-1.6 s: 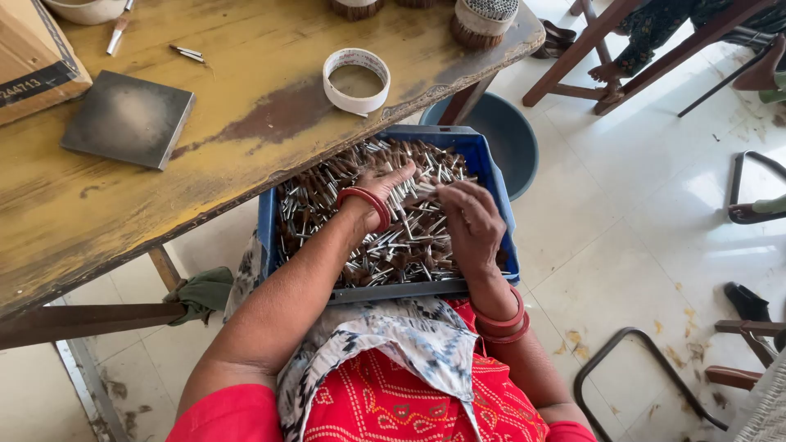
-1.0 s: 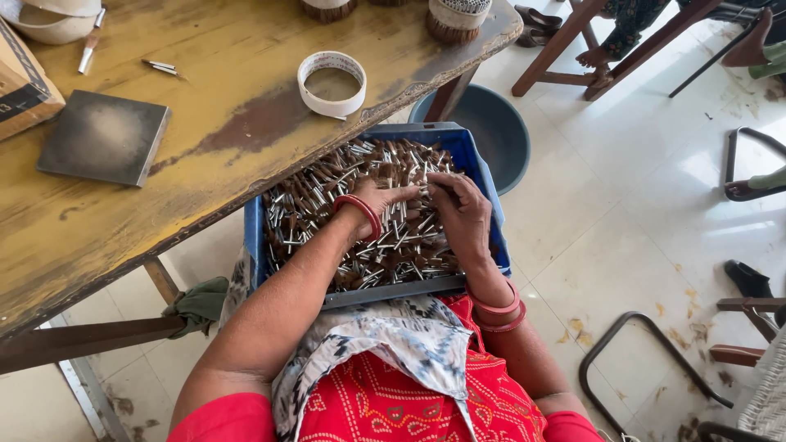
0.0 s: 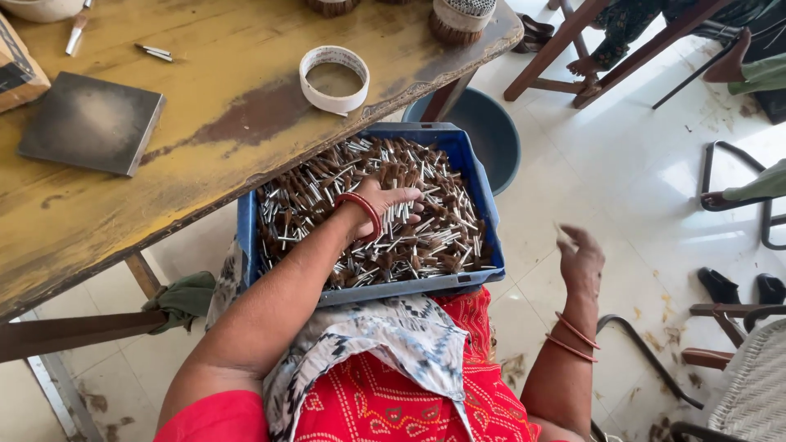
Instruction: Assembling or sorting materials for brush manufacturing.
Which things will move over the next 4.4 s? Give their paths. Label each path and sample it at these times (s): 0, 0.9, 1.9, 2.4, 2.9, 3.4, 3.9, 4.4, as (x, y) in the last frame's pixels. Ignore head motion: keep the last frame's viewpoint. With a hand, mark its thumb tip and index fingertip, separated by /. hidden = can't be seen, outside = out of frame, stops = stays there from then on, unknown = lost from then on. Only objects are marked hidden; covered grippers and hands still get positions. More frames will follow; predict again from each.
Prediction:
bunch of brown brush heads with metal ferrules: (399, 203) (393, 212) (392, 191) (395, 202) (400, 195) (415, 198) (418, 204) (411, 120)
left hand: (414, 192)/(416, 185) (401, 216)/(406, 195) (386, 173)/(382, 164) (405, 221)/(408, 192) (400, 205)/(397, 178) (430, 220)/(429, 195) (430, 237)/(420, 161) (346, 125)/(302, 24)
right hand: (559, 240)/(565, 225) (388, 241)/(391, 180) (410, 211)/(414, 187) (392, 239)/(400, 177) (398, 219)/(409, 178) (405, 234)/(411, 169) (410, 192)/(422, 197) (408, 81)/(421, 105)

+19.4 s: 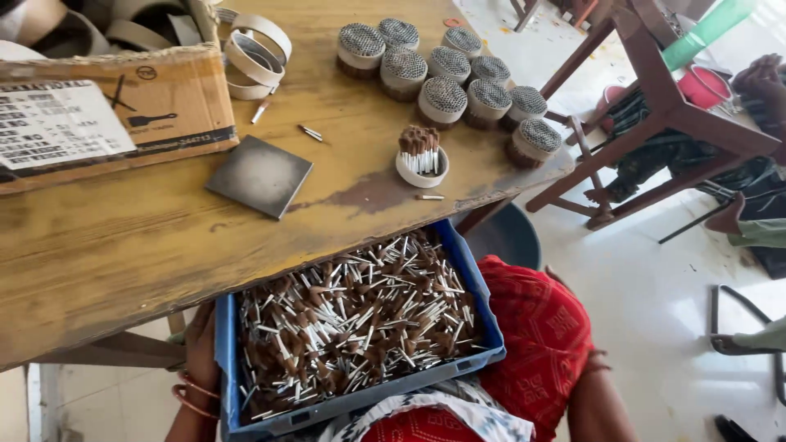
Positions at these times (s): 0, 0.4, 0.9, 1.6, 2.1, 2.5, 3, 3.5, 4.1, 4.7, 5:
blue plastic crate of brush heads: (354, 325) (347, 313) (340, 320) (343, 308) (367, 301) (383, 289) (387, 282) (382, 279) (378, 281) (368, 288) (368, 288)
bunch of brown brush heads with metal ferrules: hidden hidden hidden hidden hidden hidden hidden hidden (418, 266) (414, 284) (404, 262)
left hand: (215, 310)/(221, 296) (200, 322)/(203, 304) (197, 340)/(205, 320) (212, 305)/(214, 285) (253, 309)/(251, 290) (259, 286)/(259, 268) (269, 309)/(265, 300) (454, 306)/(435, 240) (435, 278)/(416, 265) (422, 299)/(411, 270) (418, 283)/(401, 275)
right hand: (546, 281)/(528, 279) (638, 329)/(608, 319) (524, 274)/(531, 272) (470, 277)/(465, 274) (471, 267)/(467, 248) (482, 272)/(479, 251) (486, 270)/(484, 247) (488, 273)/(487, 249) (482, 266)/(485, 247) (581, 249)/(588, 244) (596, 256)/(608, 253)

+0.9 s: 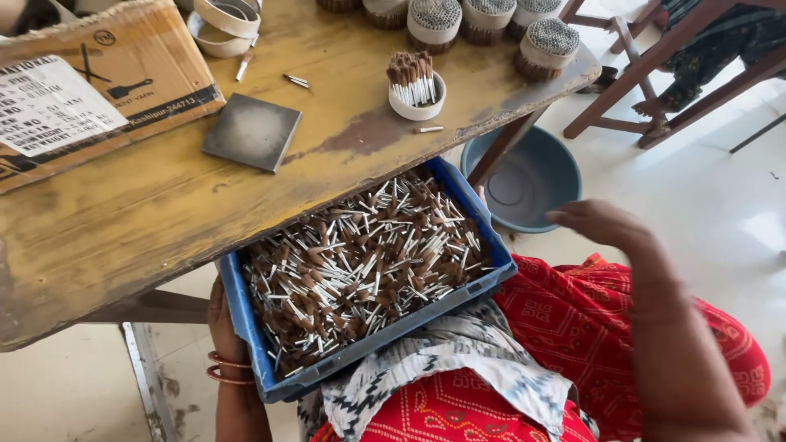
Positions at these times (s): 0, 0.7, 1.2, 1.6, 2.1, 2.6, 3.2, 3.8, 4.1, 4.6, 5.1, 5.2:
blue plastic crate of brush heads: (364, 273) (364, 262) (387, 257) (402, 243) (401, 234) (395, 232) (390, 234) (376, 241) stops
bunch of brown brush heads with metal ferrules: hidden hidden hidden hidden hidden hidden (439, 216) (436, 235) (425, 212) (416, 207) (430, 218) (433, 219)
left hand: (229, 287)/(235, 270) (240, 254)/(241, 237) (279, 260)/(276, 242) (283, 238)/(282, 220) (292, 256)/(289, 248) (476, 255)/(457, 189) (457, 227)/(438, 215) (444, 250)/(432, 222) (439, 233)/(423, 226) (436, 219)/(427, 218) (448, 232)/(432, 225) (449, 234)/(432, 222)
right hand: (552, 223)/(559, 221) (494, 229)/(490, 226) (495, 215)/(491, 197) (506, 221)/(504, 201) (510, 218)/(509, 196) (513, 222)/(512, 198) (507, 215)/(510, 197) (616, 195)/(624, 190) (632, 201)/(647, 199) (595, 204)/(627, 189) (564, 209)/(591, 187) (571, 208)/(598, 187)

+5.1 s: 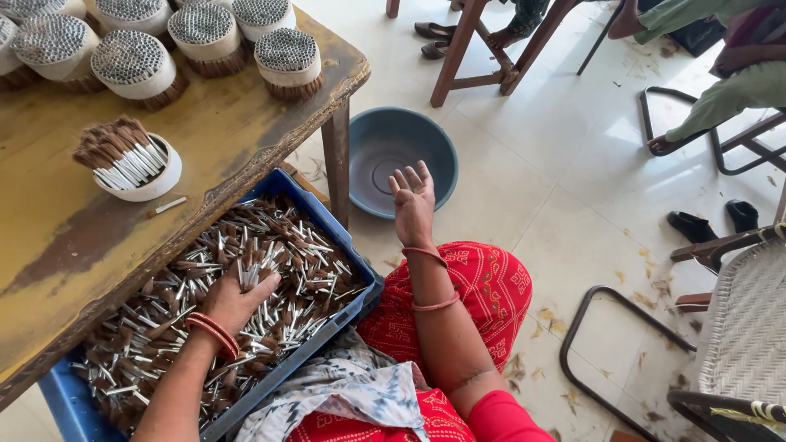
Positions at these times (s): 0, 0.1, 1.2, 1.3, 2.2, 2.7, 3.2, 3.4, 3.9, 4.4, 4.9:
bunch of brown brush heads with metal ferrules: (253, 270) (256, 271) (269, 277) (269, 279) (234, 265) (236, 282) (246, 279) (241, 287) (249, 275) (244, 275) (233, 289)
left hand: (276, 280)/(264, 273) (277, 282)/(263, 270) (282, 290)/(263, 271) (282, 290)/(263, 270) (266, 277)/(258, 263) (237, 262)/(255, 264) (269, 286)/(263, 267) (241, 263)/(255, 260) (271, 283)/(267, 267) (267, 277)/(264, 268) (232, 257)/(248, 252)
right hand: (398, 198)/(421, 162) (401, 196)/(426, 160) (490, 179)/(511, 165) (471, 177)/(494, 162) (298, 238)/(294, 191) (249, 273)/(234, 262) (260, 276)/(241, 268) (255, 278)/(238, 268) (262, 275)/(243, 272) (242, 288)/(224, 247) (250, 285)/(233, 266)

